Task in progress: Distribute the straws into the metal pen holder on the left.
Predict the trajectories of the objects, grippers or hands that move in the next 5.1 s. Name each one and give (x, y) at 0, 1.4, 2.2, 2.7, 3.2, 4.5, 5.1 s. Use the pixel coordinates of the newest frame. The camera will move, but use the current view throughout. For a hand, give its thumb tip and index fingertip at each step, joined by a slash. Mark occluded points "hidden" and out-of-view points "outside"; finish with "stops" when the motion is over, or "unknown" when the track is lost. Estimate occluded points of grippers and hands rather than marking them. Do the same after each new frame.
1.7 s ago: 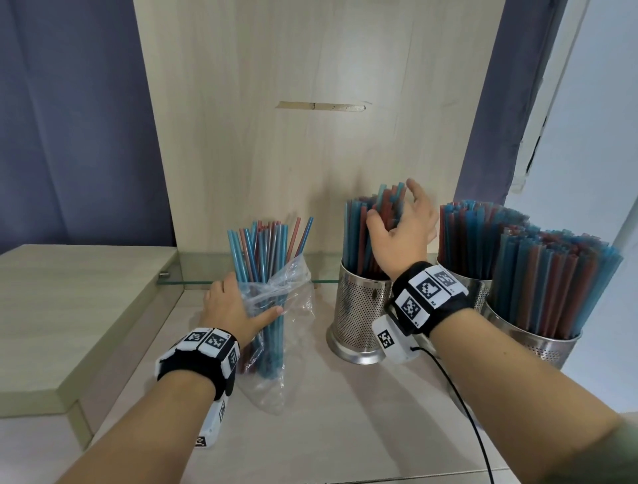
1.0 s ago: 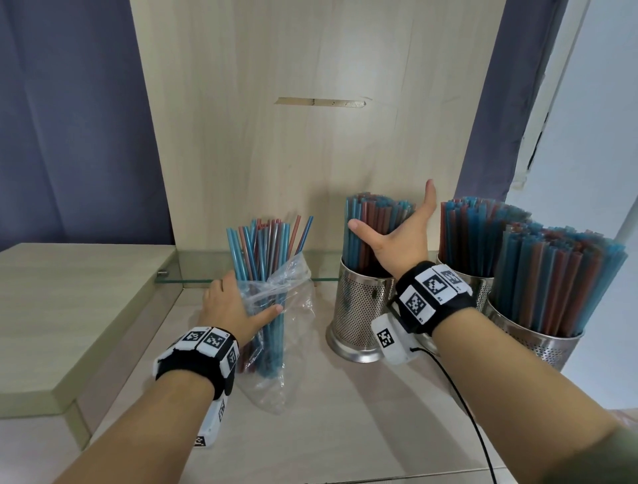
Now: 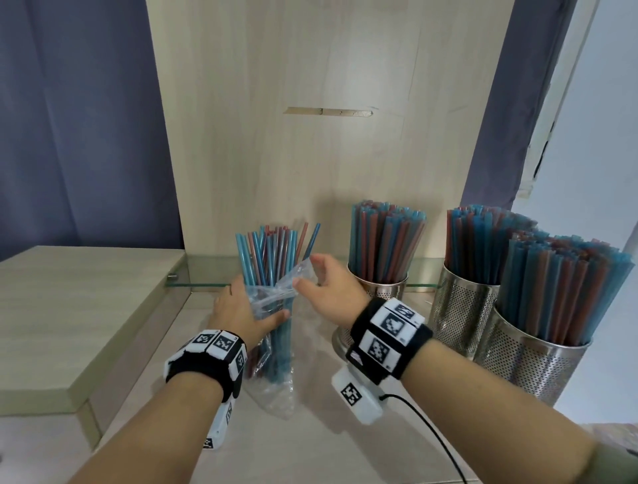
perforated metal pen holder: (371, 304) (371, 304) (371, 304) (371, 304) (371, 304) (381, 328) (378, 325)
clear plastic straw bag: (276, 339) (270, 343) (275, 339) (282, 343) (283, 342) (338, 316) (338, 316)
bunch of mostly blue straws: (277, 276) (304, 264) (403, 171) (470, 181) (436, 193) (403, 219) (395, 245)
bunch of red and blue straws: hidden (263, 276) (267, 283) (271, 291) (271, 289) (323, 281) (323, 281)
left hand: (288, 315)/(251, 290) (299, 310)/(248, 265) (285, 306)/(250, 282) (288, 313)/(254, 292) (287, 313)/(250, 291) (405, 287)/(354, 215) (397, 291)/(347, 223)
right hand: (293, 278)/(310, 254) (289, 238)/(290, 237) (421, 109)/(420, 111) (481, 123)/(481, 121) (438, 138)/(439, 136) (397, 175)/(399, 173) (381, 218)/(402, 186)

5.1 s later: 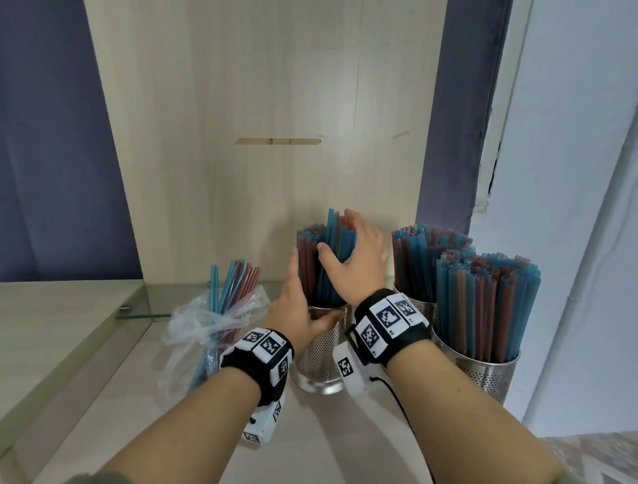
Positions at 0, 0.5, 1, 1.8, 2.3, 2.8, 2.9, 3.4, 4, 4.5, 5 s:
bunch of red and blue straws: (219, 314) (219, 314) (219, 314) (221, 331) (236, 318) (210, 264) (194, 245) (175, 163) (299, 224) (317, 224) (311, 225)
left hand: (343, 313)/(291, 248) (340, 313)/(290, 251) (312, 329)/(284, 246) (243, 284)/(212, 297) (264, 292)/(241, 301) (220, 228)/(225, 236) (197, 200)/(210, 215) (196, 76)/(177, 108) (285, 161)/(275, 181) (293, 178)/(283, 197) (296, 184)/(288, 197)
right hand: (321, 242)/(341, 211) (321, 256)/(329, 228) (315, 335)/(356, 267) (296, 347)/(333, 284) (294, 348)/(330, 285) (292, 347)/(330, 283) (292, 347)/(331, 283) (293, 346)/(330, 284) stops

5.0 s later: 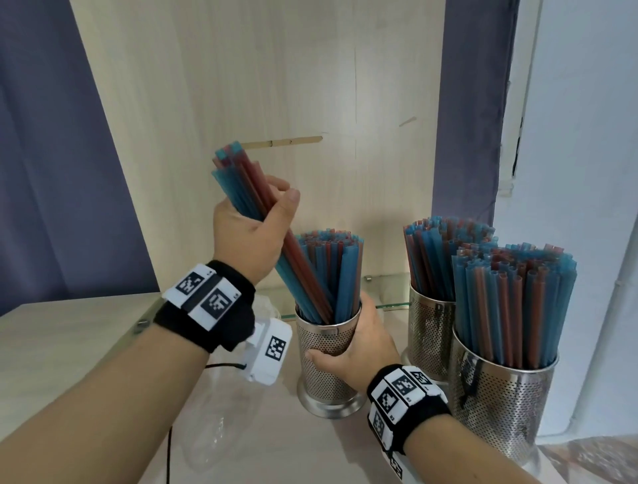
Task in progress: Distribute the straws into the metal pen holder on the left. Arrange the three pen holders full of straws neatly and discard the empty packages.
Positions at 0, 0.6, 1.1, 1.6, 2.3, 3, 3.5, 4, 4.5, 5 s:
perforated metal pen holder: (329, 362) (326, 364) (325, 365) (327, 363) (328, 367) (324, 384) (257, 416) (238, 423) (237, 427) (255, 408)
crumpled clear plastic bag: hidden hidden hidden hidden hidden hidden (338, 319) (346, 331) (331, 352) (371, 347)
bunch of red and blue straws: (276, 237) (301, 240) (300, 251) (306, 262) (313, 292) hidden hidden hidden hidden hidden
left hand: (289, 186)/(282, 202) (322, 194)/(317, 215) (320, 212)/(284, 160) (321, 217)/(311, 172) (332, 297)/(335, 237) (329, 337)/(269, 273) (292, 362)/(243, 308) (288, 364)/(242, 307) (287, 364)/(244, 307) (283, 347)/(258, 287)
right hand: (306, 357)/(343, 292) (307, 360)/(346, 291) (306, 358)/(346, 290) (308, 358)/(347, 290) (309, 357)/(350, 290) (307, 363)/(346, 296) (336, 355)/(339, 322) (335, 365)/(352, 371) (337, 409)/(327, 326) (371, 388)/(385, 332)

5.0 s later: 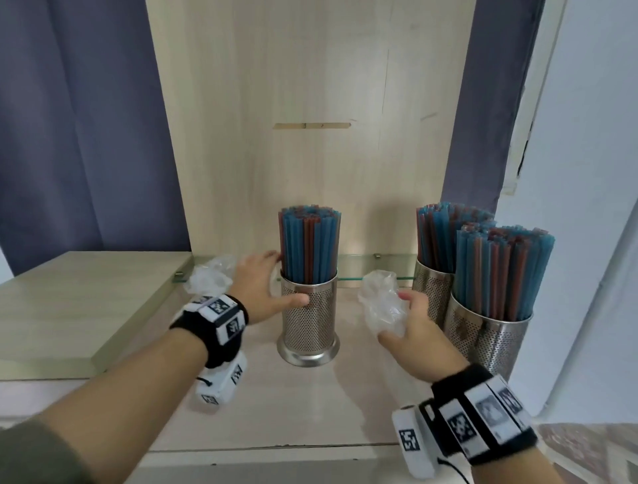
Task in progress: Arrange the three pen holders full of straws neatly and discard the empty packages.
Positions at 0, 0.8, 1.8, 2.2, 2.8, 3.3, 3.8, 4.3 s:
perforated metal pen holder: (308, 319) (308, 319) (308, 319) (308, 319) (298, 306) stops
perforated metal pen holder: (483, 347) (483, 347) (449, 362) (372, 316) (373, 305) stops
clear plastic straw bag: (209, 284) (259, 387) (294, 393) (293, 392) (281, 389) (350, 393) outside outside
crumpled clear plastic bag: (382, 302) (292, 307) (312, 367) (310, 365) (293, 359) (356, 362) outside outside
left hand: (309, 296)/(288, 248) (239, 425)/(265, 339) (266, 442)/(283, 347) (267, 441)/(279, 349) (266, 436)/(278, 349) (348, 438)/(344, 358) outside outside/(537, 448)
right hand: (379, 333)/(394, 292) (289, 343)/(310, 291) (420, 329)/(485, 294) (353, 295)/(396, 265) (304, 308)/(323, 275) outside/(356, 336) outside outside

